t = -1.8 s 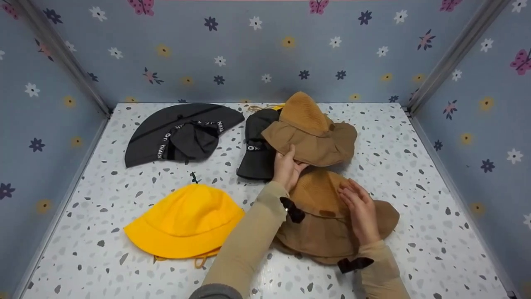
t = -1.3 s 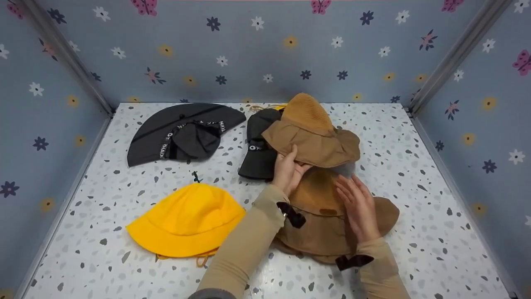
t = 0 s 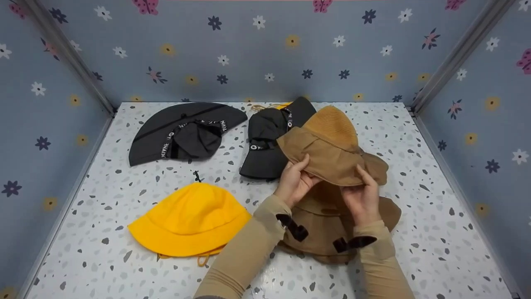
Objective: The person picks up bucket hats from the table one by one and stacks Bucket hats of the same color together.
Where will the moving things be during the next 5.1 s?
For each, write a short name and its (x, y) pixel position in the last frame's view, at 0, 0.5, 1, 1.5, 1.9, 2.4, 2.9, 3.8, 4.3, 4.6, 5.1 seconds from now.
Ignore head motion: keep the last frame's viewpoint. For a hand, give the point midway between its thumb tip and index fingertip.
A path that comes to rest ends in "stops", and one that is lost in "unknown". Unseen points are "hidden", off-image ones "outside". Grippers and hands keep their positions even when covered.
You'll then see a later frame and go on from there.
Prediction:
brown bucket hat with corduroy crown: (332, 149) (334, 152) (335, 157) (331, 155) (323, 155) (321, 156) (323, 157) (334, 162) (339, 170) (342, 176) (340, 185)
left hand: (302, 147) (301, 150) (306, 150) (304, 152) (296, 151) (291, 154) (290, 157) (287, 159) (268, 152) (267, 152) (267, 157)
right hand: (350, 157) (344, 162) (339, 165) (337, 167) (349, 165) (355, 168) (358, 168) (358, 173) (365, 185) (371, 190) (392, 184)

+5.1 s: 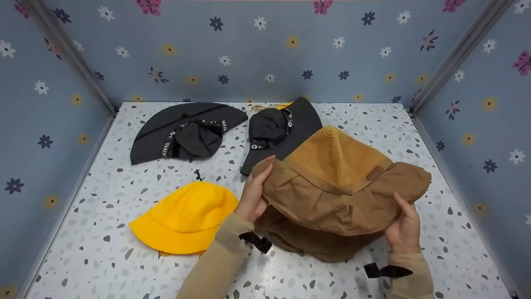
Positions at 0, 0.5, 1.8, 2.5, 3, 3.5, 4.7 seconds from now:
brown bucket hat with corduroy crown: (340, 184) (341, 196) (335, 206) stops
left hand: (268, 156) (273, 172) (274, 192) (273, 195) stops
right hand: (391, 183) (397, 184) (384, 192) (380, 197) (377, 198) stops

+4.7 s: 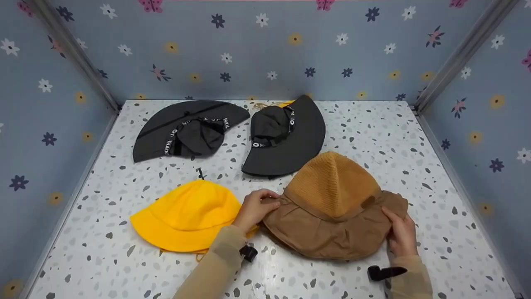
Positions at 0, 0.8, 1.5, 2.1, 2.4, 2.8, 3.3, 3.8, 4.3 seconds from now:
black bucket hat with lettered band: (286, 138) (287, 137) (286, 137) (286, 137) (284, 137) (279, 137) (275, 136) (272, 137) (269, 137)
left hand: (274, 195) (245, 163) (250, 159) (254, 158) (249, 153) (240, 148) (246, 148) (236, 150) (232, 151)
right hand: (378, 199) (378, 199) (378, 199) (377, 199) (379, 199) (386, 200) (396, 199) (402, 187) (378, 171)

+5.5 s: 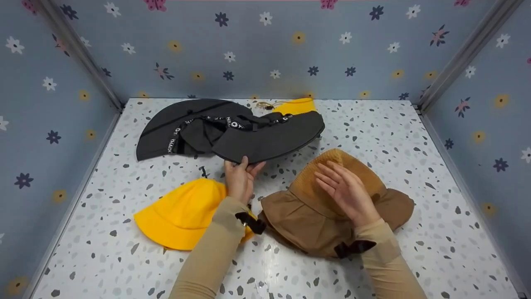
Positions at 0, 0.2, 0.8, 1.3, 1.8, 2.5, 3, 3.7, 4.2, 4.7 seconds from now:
black bucket hat with lettered band: (267, 135) (269, 134) (285, 135) (296, 142) (300, 143) (297, 142) (288, 141) (274, 146) (261, 140) (246, 138)
left hand: (232, 147) (233, 146) (241, 145) (248, 146) (248, 147) (247, 144) (255, 149) (241, 152) (227, 149) (213, 149)
right hand: (324, 160) (321, 160) (323, 154) (332, 151) (332, 153) (324, 156) (313, 155) (308, 153) (296, 142) (281, 137)

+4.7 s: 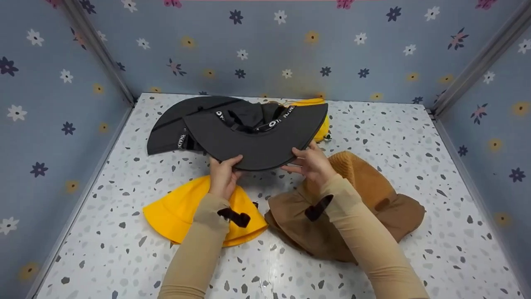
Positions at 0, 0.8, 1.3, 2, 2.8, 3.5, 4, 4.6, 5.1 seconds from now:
black bucket hat with lettered band: (256, 136) (243, 138) (245, 139) (244, 139) (239, 135) stops
yellow bucket hat: (317, 116) (317, 116) (317, 116) (317, 116) (317, 116) (299, 108) (298, 106) (303, 104) (319, 111)
left hand: (223, 146) (213, 151) (210, 156) (206, 151) (222, 144) (245, 150) (244, 150) (246, 151) (251, 152)
right hand: (291, 137) (280, 146) (282, 150) (289, 151) (313, 129) (316, 126) (317, 127) (319, 121) (331, 114)

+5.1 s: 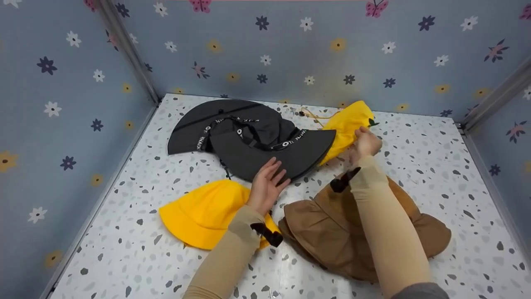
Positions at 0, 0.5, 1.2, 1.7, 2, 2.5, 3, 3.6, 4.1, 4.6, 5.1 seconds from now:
yellow bucket hat: (347, 127) (349, 134) (360, 139) (348, 138) (338, 140) (333, 145) (329, 145) (317, 150) (311, 149) (317, 153) (315, 153)
left hand: (269, 158) (272, 158) (276, 160) (288, 159) (297, 158) (303, 156) (302, 156) (301, 157) (301, 158) (304, 159) (286, 147)
right hand: (353, 124) (361, 129) (379, 128) (371, 125) (362, 126) (359, 133) (357, 131) (340, 138) (329, 145) (333, 146) (339, 149)

